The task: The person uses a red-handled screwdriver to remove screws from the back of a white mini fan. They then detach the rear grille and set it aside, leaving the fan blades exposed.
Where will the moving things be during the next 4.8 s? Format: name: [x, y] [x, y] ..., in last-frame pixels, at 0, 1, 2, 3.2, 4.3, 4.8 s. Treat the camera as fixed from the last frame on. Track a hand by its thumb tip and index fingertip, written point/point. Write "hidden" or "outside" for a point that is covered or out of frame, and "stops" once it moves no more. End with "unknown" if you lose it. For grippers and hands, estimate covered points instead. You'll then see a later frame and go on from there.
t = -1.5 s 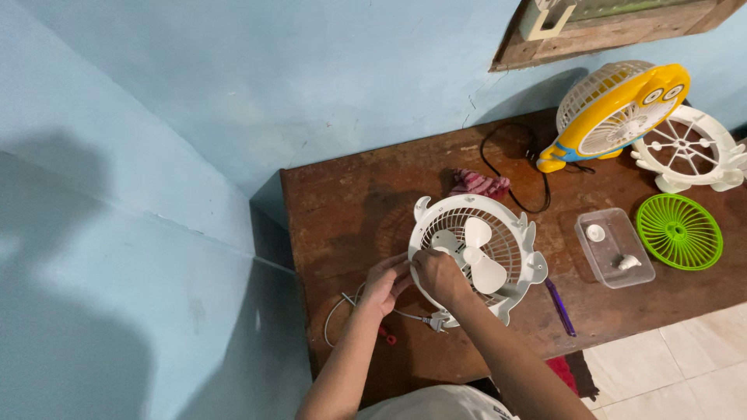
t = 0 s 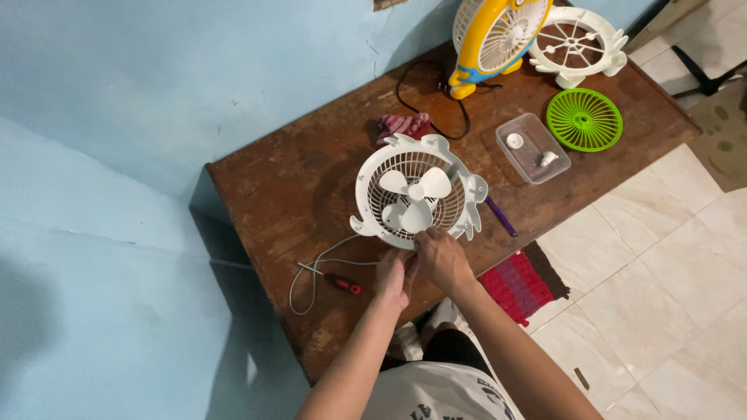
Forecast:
white mini fan body: [414, 195] [433, 197] [434, 186] [426, 184] stops
left hand: [408, 249]/[410, 243] [415, 245]/[433, 241] [357, 258]/[368, 252] [343, 207]/[355, 206] [363, 181]/[369, 179] [362, 178]/[370, 179]
right hand: [418, 246]/[421, 245] [458, 261]/[452, 247] [438, 236]/[437, 232] [391, 202]/[389, 195] [375, 195]/[371, 187] [373, 186]/[372, 179]

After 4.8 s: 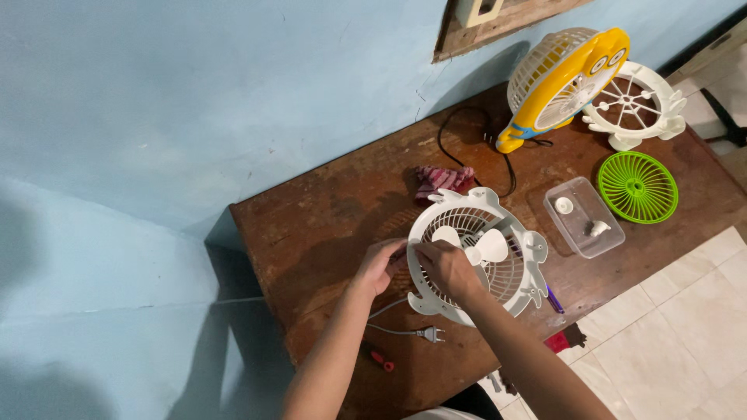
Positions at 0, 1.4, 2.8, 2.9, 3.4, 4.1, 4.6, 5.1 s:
red-handled screwdriver: [378, 358] [378, 358] [370, 342] [373, 355] [462, 333] [442, 272] [440, 267] [440, 266]
left hand: [403, 240]/[410, 240] [406, 248]/[410, 249] [311, 331]/[320, 320] [313, 340]/[323, 329] [367, 321]/[376, 312] [403, 251]/[410, 247] [409, 248]/[414, 244] [415, 250]/[415, 243]
right hand: [419, 257]/[417, 247] [418, 251]/[420, 250] [377, 360]/[374, 331] [377, 368]/[369, 336] [473, 336]/[458, 318] [448, 280]/[445, 267] stops

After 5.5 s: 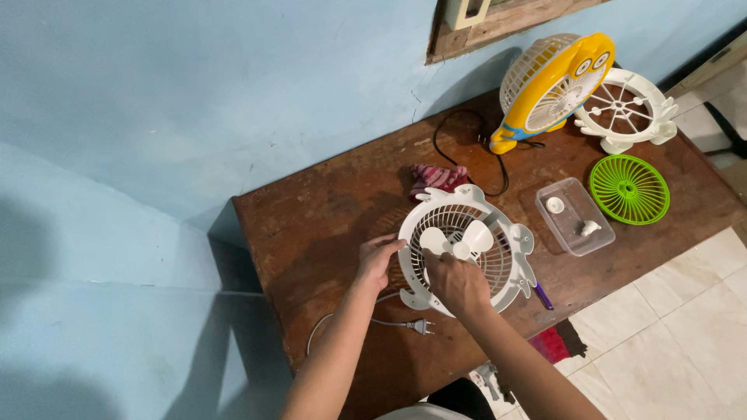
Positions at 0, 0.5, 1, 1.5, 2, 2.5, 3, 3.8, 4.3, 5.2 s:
red-handled screwdriver: [425, 253] [423, 253] [425, 255] [456, 229] [453, 209] [450, 209] [451, 209] [489, 260] [587, 260] [634, 229]
left hand: [404, 242]/[402, 235] [404, 241]/[403, 236] [390, 233]/[400, 237] [377, 212]/[387, 216] [416, 185]/[423, 192] [429, 184]/[433, 193] [422, 187]/[432, 197] [406, 216]/[418, 223] [518, 244]/[529, 237] [583, 207]/[585, 207]
right hand: [435, 271]/[432, 249] [432, 265]/[431, 257] [430, 260]/[431, 258] [454, 232]/[453, 228] [455, 214]/[453, 208] [454, 217]/[456, 217] [456, 216]/[457, 213] [493, 274]/[489, 257] [585, 268]/[577, 259] [631, 234]/[622, 233]

